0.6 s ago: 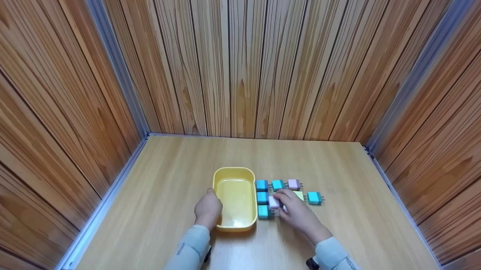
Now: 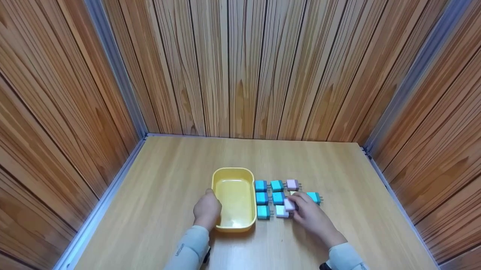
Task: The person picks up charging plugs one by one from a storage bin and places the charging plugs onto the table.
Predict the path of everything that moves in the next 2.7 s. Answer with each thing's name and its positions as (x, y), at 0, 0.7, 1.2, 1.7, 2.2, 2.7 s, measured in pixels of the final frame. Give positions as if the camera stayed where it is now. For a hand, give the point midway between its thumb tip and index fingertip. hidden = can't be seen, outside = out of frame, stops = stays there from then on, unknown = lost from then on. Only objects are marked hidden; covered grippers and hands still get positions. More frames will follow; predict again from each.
pale purple charging plug: (290, 204) (305, 207) (315, 209) stops
right hand: (293, 205) (309, 206) (318, 208) unknown

